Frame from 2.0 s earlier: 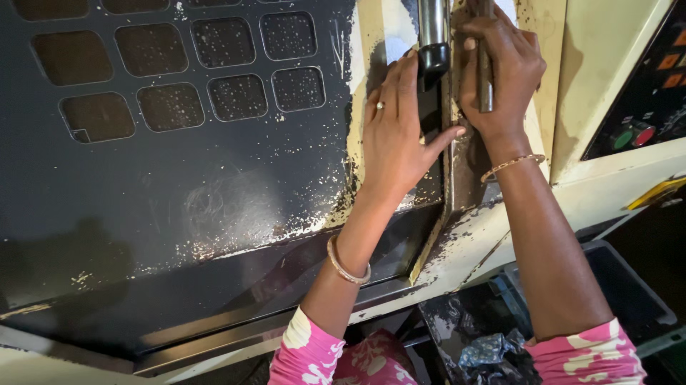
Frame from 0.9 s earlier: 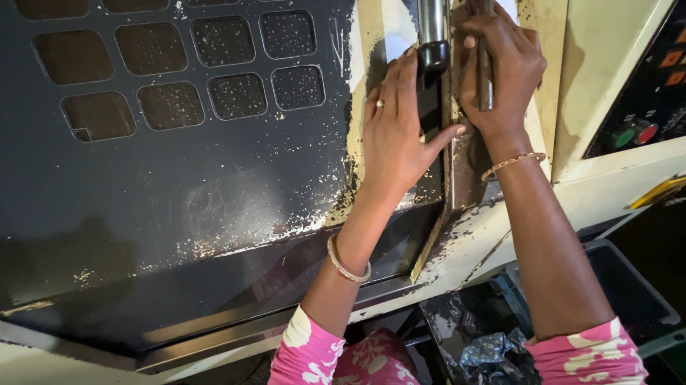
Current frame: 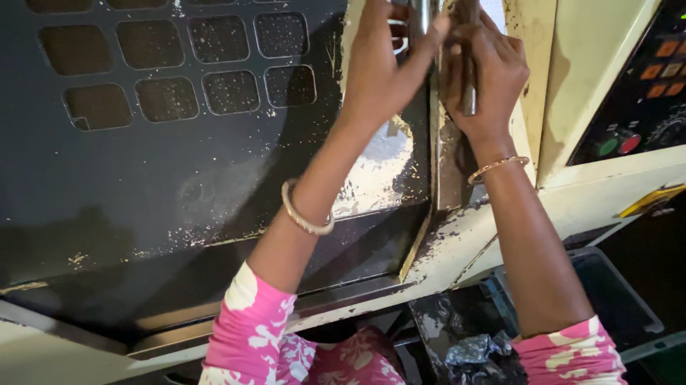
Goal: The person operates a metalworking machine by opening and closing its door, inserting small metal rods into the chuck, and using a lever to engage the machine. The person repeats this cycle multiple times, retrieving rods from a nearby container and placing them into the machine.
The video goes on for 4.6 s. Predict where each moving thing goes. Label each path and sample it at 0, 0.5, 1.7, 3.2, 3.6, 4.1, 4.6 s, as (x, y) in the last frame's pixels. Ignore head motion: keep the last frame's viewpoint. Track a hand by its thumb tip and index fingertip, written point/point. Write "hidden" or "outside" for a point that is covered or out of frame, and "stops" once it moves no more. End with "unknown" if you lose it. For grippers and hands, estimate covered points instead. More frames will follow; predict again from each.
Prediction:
dark sliding machine door with windows and handle: (225, 156) (225, 156) (225, 156) (187, 166) (130, 166) (80, 155) (42, 125)
small steel rod: (469, 58) (471, 60) (479, 51) (484, 70) (466, 56) (294, 89) (223, 89)
left hand: (443, 28)/outside (426, 29)/(417, 1) (456, 124)/(410, 37) (384, 97)/(356, 50) (258, 101)/(225, 59) (59, 75)/(23, 72) outside
right hand: (463, 53)/(459, 32) (459, 46)/(455, 43) (472, 48)/(465, 37) (477, 78)/(477, 46) (464, 51)/(460, 31) (294, 103)/(285, 82) (207, 100)/(213, 101)

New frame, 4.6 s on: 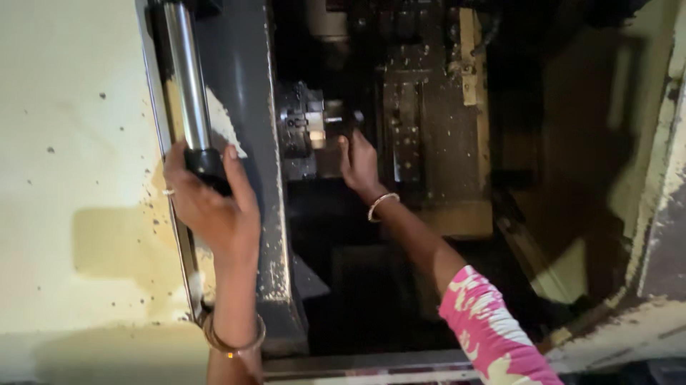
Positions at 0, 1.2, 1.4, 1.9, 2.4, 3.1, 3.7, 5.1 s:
dark sliding machine door with windows and handle: (236, 166) (237, 153) (236, 152) (225, 150) (225, 153) (221, 150) (223, 153) (228, 151)
small steel rod: (357, 128) (356, 132) (366, 135) (353, 126) (346, 125) (332, 123) stops
small shiny steel rod: (333, 119) (342, 125) (361, 123) (353, 133) (356, 123) (337, 142) (331, 161) (345, 162)
right hand: (343, 139)/(346, 138) (336, 125)/(335, 129) (375, 126)/(370, 130) (362, 113)/(353, 116) (355, 123)/(359, 116) (326, 146)/(344, 124) (326, 150)/(344, 123) (339, 134)/(360, 119)

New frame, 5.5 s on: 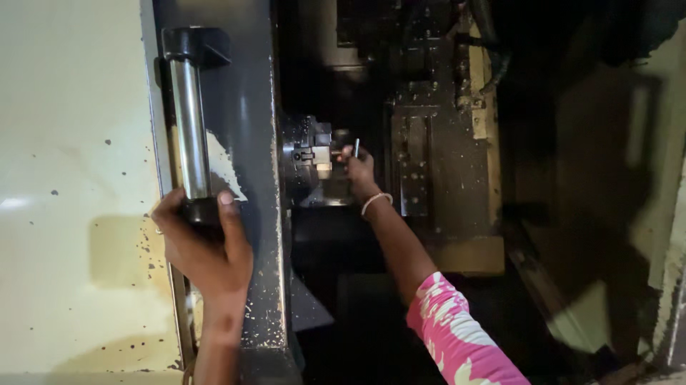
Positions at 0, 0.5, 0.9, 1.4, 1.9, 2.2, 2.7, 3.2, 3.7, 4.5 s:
dark sliding machine door with windows and handle: (234, 184) (237, 198) (248, 205) (255, 245) (343, 231) (370, 239) (397, 233) stops
small shiny steel rod: (356, 153) (367, 310) (420, 349) outside outside outside outside outside outside outside
left hand: (224, 190)/(190, 193) (226, 189)/(186, 183) (238, 183)/(187, 180) (272, 164)/(253, 168) (503, 198)/(472, 171) (585, 196)/(560, 163) (634, 212)/(636, 169) outside outside outside
right hand: (342, 145)/(346, 147) (364, 307)/(363, 299) (441, 350)/(418, 339) outside outside outside outside outside outside outside

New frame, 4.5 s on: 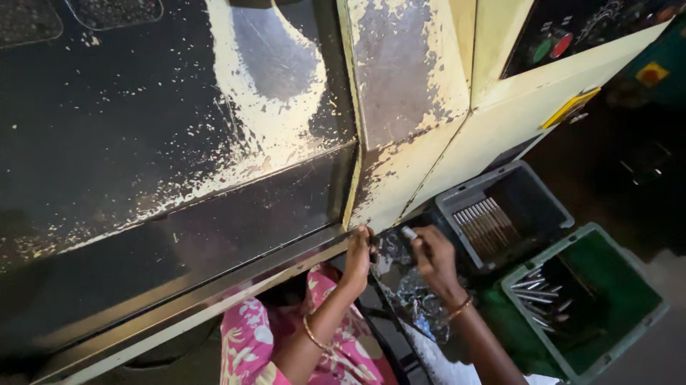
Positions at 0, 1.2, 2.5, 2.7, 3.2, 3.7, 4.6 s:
small shiny steel rod: (418, 241) (396, 262) (400, 265) (401, 264) (411, 264) (441, 243) (508, 225)
small metal ring gauge: (372, 246) (378, 251) (381, 252) (383, 252) (396, 252) (393, 245) (391, 251)
left hand: (362, 228)/(372, 240) (371, 226)/(377, 245) (377, 224)/(382, 244) (380, 223)/(386, 242) (394, 227)/(397, 244) (392, 231)/(394, 237) (397, 266)/(397, 250)
right hand: (418, 239)/(413, 234) (395, 259)/(394, 261) (398, 268)/(396, 258) (402, 268)/(399, 258) (406, 265)/(397, 262) (428, 250)/(436, 255) (503, 217)/(508, 216)

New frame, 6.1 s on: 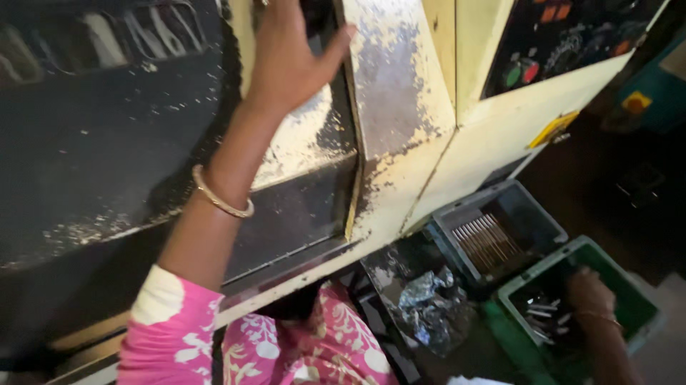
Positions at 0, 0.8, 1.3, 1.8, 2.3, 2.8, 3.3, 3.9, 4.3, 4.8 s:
small steel rod: (579, 291) outside outside outside outside outside outside outside outside outside
left hand: (350, 30)/outside (346, 22)/outside (339, 29)/outside (335, 32)/outside (324, 37)/outside (327, 42)/outside (326, 42)/outside (337, 40)/outside (355, 54)/outside (350, 54)/outside
right hand: (571, 269)/(581, 268) outside outside outside outside outside outside outside outside outside

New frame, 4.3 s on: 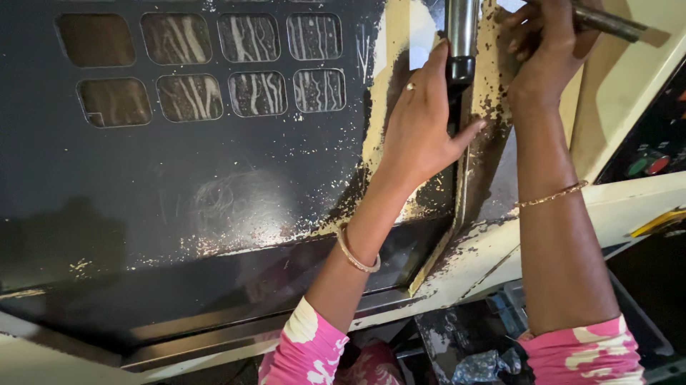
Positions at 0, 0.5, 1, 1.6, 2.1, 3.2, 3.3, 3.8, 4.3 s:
small steel rod: (587, 15) (584, 24) (582, 26) (578, 29) (575, 31) stops
right hand: outside outside/(536, 20) outside/(532, 27) (559, 3)/(534, 28) (558, 3)/(533, 27) (559, 5)/(536, 22) (556, 3)/(529, 26) stops

